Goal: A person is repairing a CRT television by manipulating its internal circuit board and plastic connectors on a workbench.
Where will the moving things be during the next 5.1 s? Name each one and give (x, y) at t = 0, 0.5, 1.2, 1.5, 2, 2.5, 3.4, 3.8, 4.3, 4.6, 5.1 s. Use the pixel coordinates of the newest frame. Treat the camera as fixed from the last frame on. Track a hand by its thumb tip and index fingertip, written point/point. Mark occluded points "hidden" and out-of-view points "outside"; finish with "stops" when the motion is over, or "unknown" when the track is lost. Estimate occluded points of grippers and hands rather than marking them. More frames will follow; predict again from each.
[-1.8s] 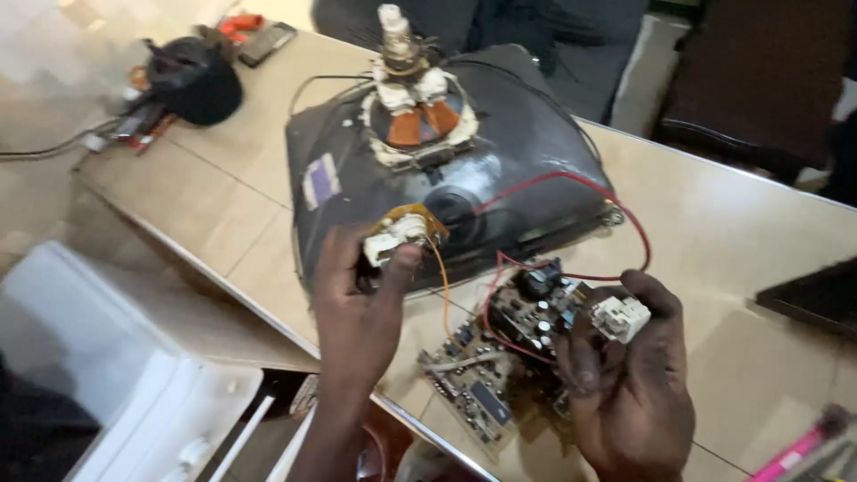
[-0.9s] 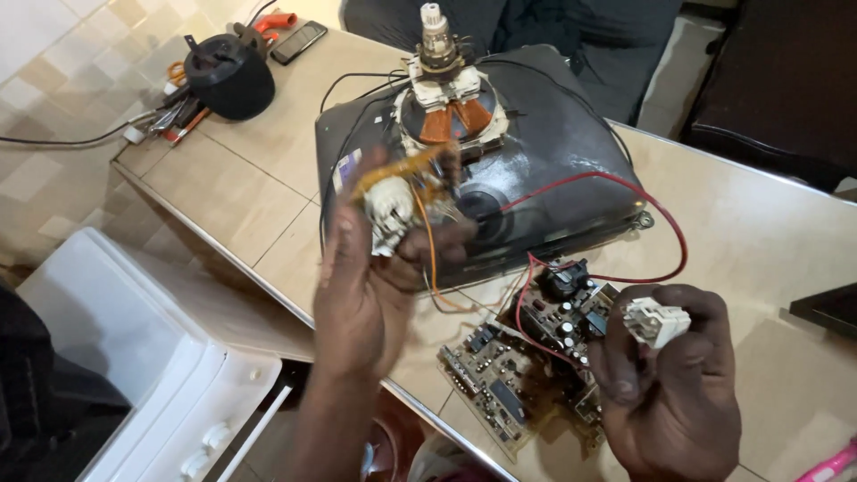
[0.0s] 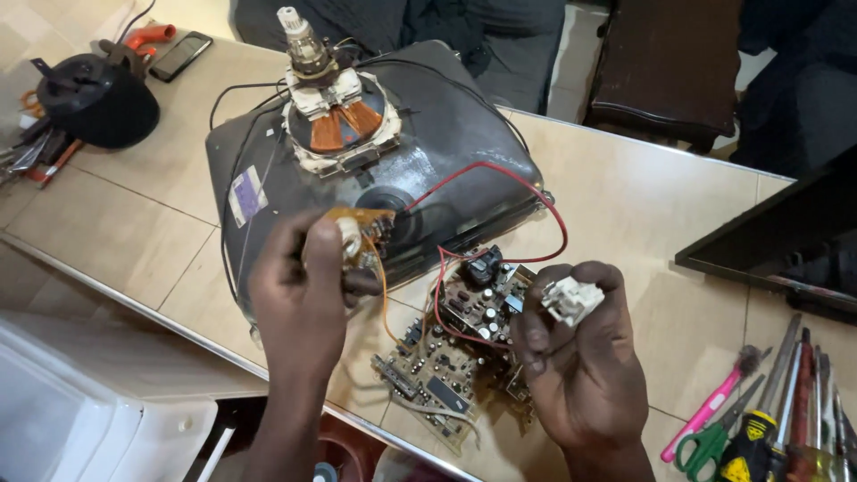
small yellow circuit board with round white socket: (358, 234) (326, 340) (335, 372) (354, 367) (370, 361) (378, 355) (389, 358) (392, 358) (388, 357) (397, 355) (401, 351)
white plastic connector cover: (572, 300) (500, 331) (430, 367) (429, 377) (434, 376) (438, 379) (455, 408) (434, 424) (435, 427) (438, 412) (441, 411)
left hand: (327, 225)/(344, 219) (285, 355)/(305, 325) (366, 421)/(342, 305) (396, 437)/(364, 296) (416, 435)/(381, 291) (407, 445)/(391, 296) (409, 465)/(393, 311) (399, 481)/(397, 311) (397, 432)/(394, 310) (410, 469)/(406, 307) (427, 447)/(412, 303)
right hand: (596, 309)/(584, 282) (510, 335)/(513, 308) (443, 380)/(442, 352) (440, 387)/(447, 358) (449, 390)/(450, 354) (460, 386)/(451, 357) (473, 412)/(464, 388) (455, 415)/(444, 417) (462, 418)/(436, 415) (468, 403)/(450, 404) (471, 410)/(451, 403)

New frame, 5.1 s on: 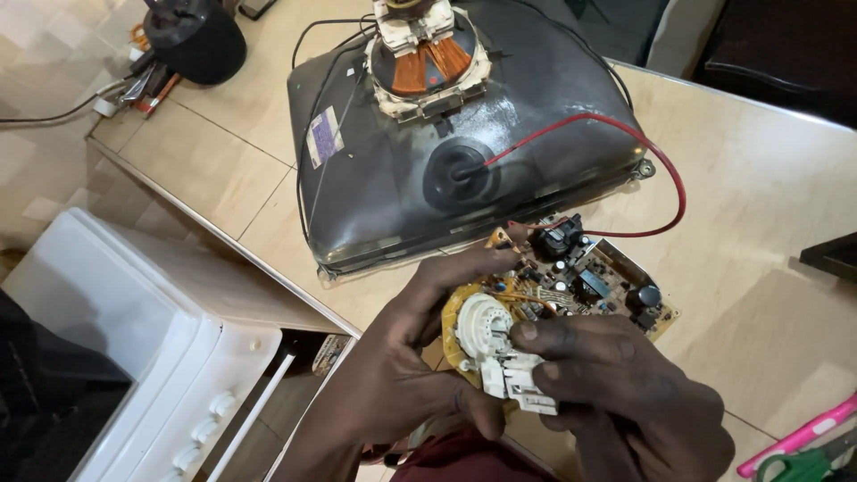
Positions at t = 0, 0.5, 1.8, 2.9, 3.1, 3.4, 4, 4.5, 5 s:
small yellow circuit board with round white socket: (485, 312) (488, 325) (498, 333) (487, 320) (488, 320) (488, 323) (493, 332) (491, 313) (487, 317)
white plastic connector cover: (529, 383) (535, 397) (544, 403) (536, 398) (530, 397) (531, 397) (560, 372) (557, 345) (545, 365)
left hand: (502, 415)/(503, 262) (515, 434)/(503, 276) (518, 428)/(514, 287) (506, 424)/(503, 269) (510, 420)/(503, 270) (505, 413)/(503, 276) (521, 429)/(530, 278) (525, 409)/(518, 259) (517, 419)/(518, 268)
right hand: (566, 388)/(540, 376) (576, 404)/(540, 384) (579, 402)/(556, 399) (560, 408)/(547, 391) (554, 409)/(540, 393) (558, 399)/(535, 388) (592, 376)/(558, 341) (587, 358)/(555, 314) (559, 362)/(549, 340)

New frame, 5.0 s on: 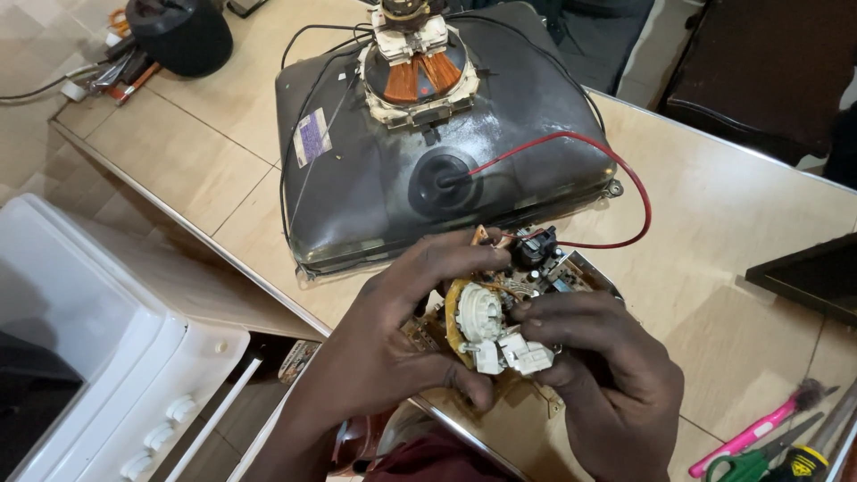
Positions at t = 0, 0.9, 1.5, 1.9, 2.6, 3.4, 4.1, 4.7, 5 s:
small yellow circuit board with round white socket: (475, 305) (477, 327) (484, 327) (475, 304) (456, 273) (279, 206) (395, 289) (404, 291) (408, 296)
white plastic connector cover: (526, 353) (537, 381) (530, 385) (564, 356) (588, 306) (759, 280) (556, 342) (568, 335) (575, 327)
left hand: (500, 403)/(507, 259) (499, 419)/(507, 273) (492, 419)/(518, 281) (502, 400)/(494, 255) (490, 305)/(460, 252) (360, 268)/(217, 149) (468, 377)/(356, 266) (464, 385)/(368, 255) (467, 390)/(377, 252)
right hand: (540, 350)/(531, 331) (569, 393)/(547, 369) (557, 396)/(533, 371) (579, 360)/(578, 340) (621, 295)/(593, 283) (786, 287)/(786, 266) (577, 343)/(574, 323) (622, 347)/(565, 308) (626, 346)/(577, 300)

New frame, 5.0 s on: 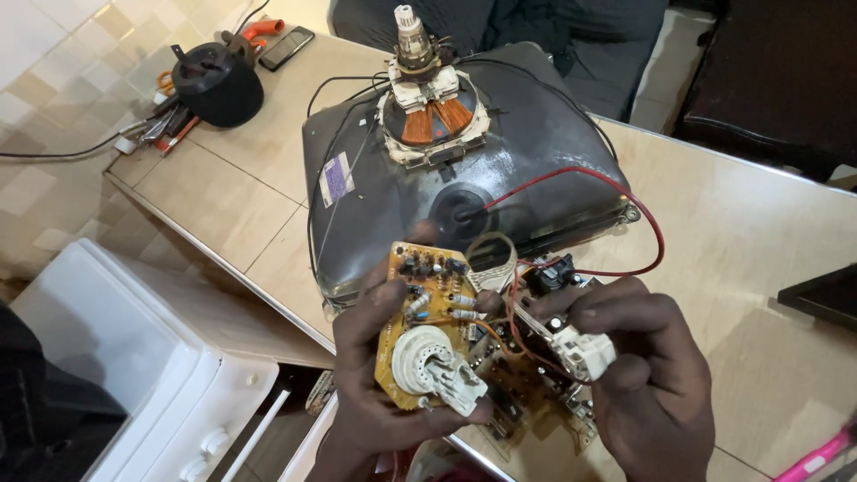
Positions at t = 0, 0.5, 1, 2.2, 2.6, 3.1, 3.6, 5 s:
small yellow circuit board with round white socket: (426, 328) (459, 342) (467, 353) (474, 359) (475, 360) (478, 331) (465, 325) (487, 334)
white plastic connector cover: (584, 353) (560, 401) (540, 409) (538, 399) (538, 395) (547, 369) (545, 370) (547, 385)
left hand: (484, 415)/(397, 290) (491, 405)/(418, 304) (489, 410)/(385, 292) (488, 396)/(441, 338) (490, 392)/(444, 333) (507, 385)/(451, 277) (495, 398)/(447, 255) (496, 419)/(496, 253)
right hand: (631, 371)/(587, 327) (571, 441)/(573, 376) (535, 436)/(568, 395) (537, 431)/(559, 379) (532, 429)/(557, 375) (545, 390)/(562, 350) (567, 380)/(565, 379) (541, 415)/(585, 362)

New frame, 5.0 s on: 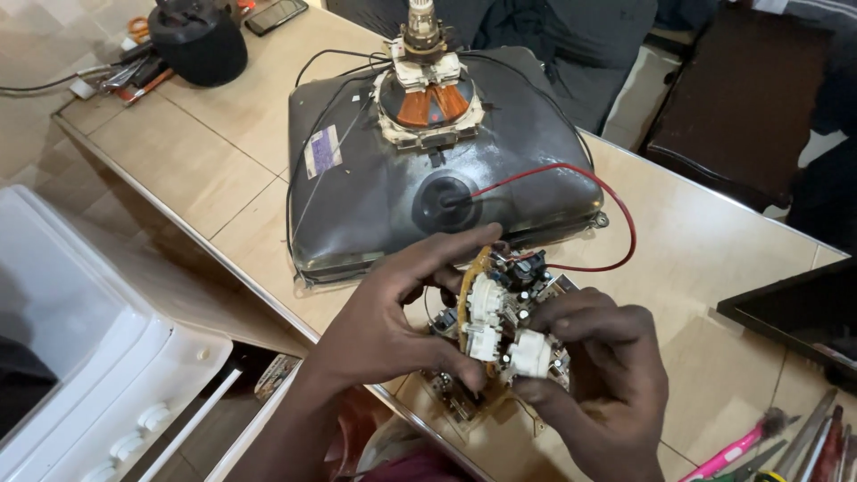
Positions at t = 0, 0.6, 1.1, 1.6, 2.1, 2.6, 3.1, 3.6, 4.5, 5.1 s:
small yellow circuit board with round white socket: (481, 303) (480, 294) (477, 302) (481, 299) (482, 300) (473, 298) (475, 298) (468, 296) (466, 297) (408, 272)
white plastic connector cover: (532, 355) (548, 334) (533, 353) (522, 358) (511, 351) (509, 353) (512, 355) (521, 349) (513, 345) (552, 310)
left hand: (484, 382)/(494, 229) (486, 372)/(488, 221) (483, 384)/(486, 226) (486, 377)/(484, 222) (486, 375)/(482, 226) (477, 343)/(469, 244) (483, 346)/(473, 234) (479, 374)/(463, 226) (480, 379)/(463, 230) (396, 286)/(418, 228)
right hand: (524, 382)/(568, 336) (543, 358)/(557, 308) (534, 373)/(541, 326) (519, 380)/(535, 328) (509, 373)/(524, 322) (509, 374)/(536, 349) (509, 372)/(537, 337) (513, 371)/(550, 331) (510, 362)/(543, 342) (548, 333)/(560, 285)

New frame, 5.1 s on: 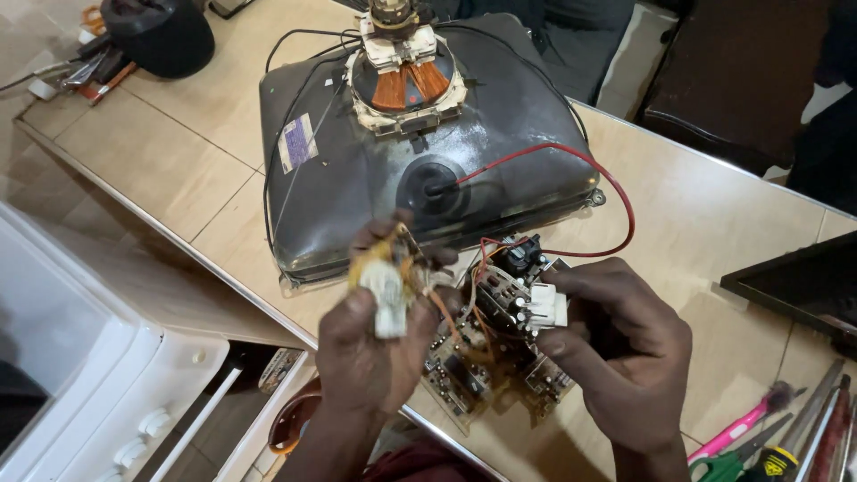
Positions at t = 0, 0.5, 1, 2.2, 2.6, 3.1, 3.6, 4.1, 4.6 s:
small yellow circuit board with round white socket: (386, 278) (462, 309) (465, 323) (492, 281) (478, 283) (485, 280) (441, 284) (444, 279) (449, 281)
white plastic connector cover: (546, 307) (540, 310) (550, 312) (559, 328) (561, 335) (562, 331) (527, 328) (487, 331) (487, 326)
left hand: (371, 297)/(395, 226) (507, 310)/(510, 296) (512, 331)/(521, 301) (569, 335)/(564, 307) (565, 355)/(568, 316) (568, 357)/(570, 295) (374, 287)/(442, 205) (377, 260)/(450, 203) (386, 258)/(447, 200)
right hand: (543, 333)/(554, 279) (533, 334)/(552, 285) (556, 323)/(552, 278) (595, 317)/(589, 311) (616, 331)/(566, 298) (592, 347)/(587, 321) (529, 356)/(535, 307) (494, 349)/(499, 308) (494, 347)/(504, 303)

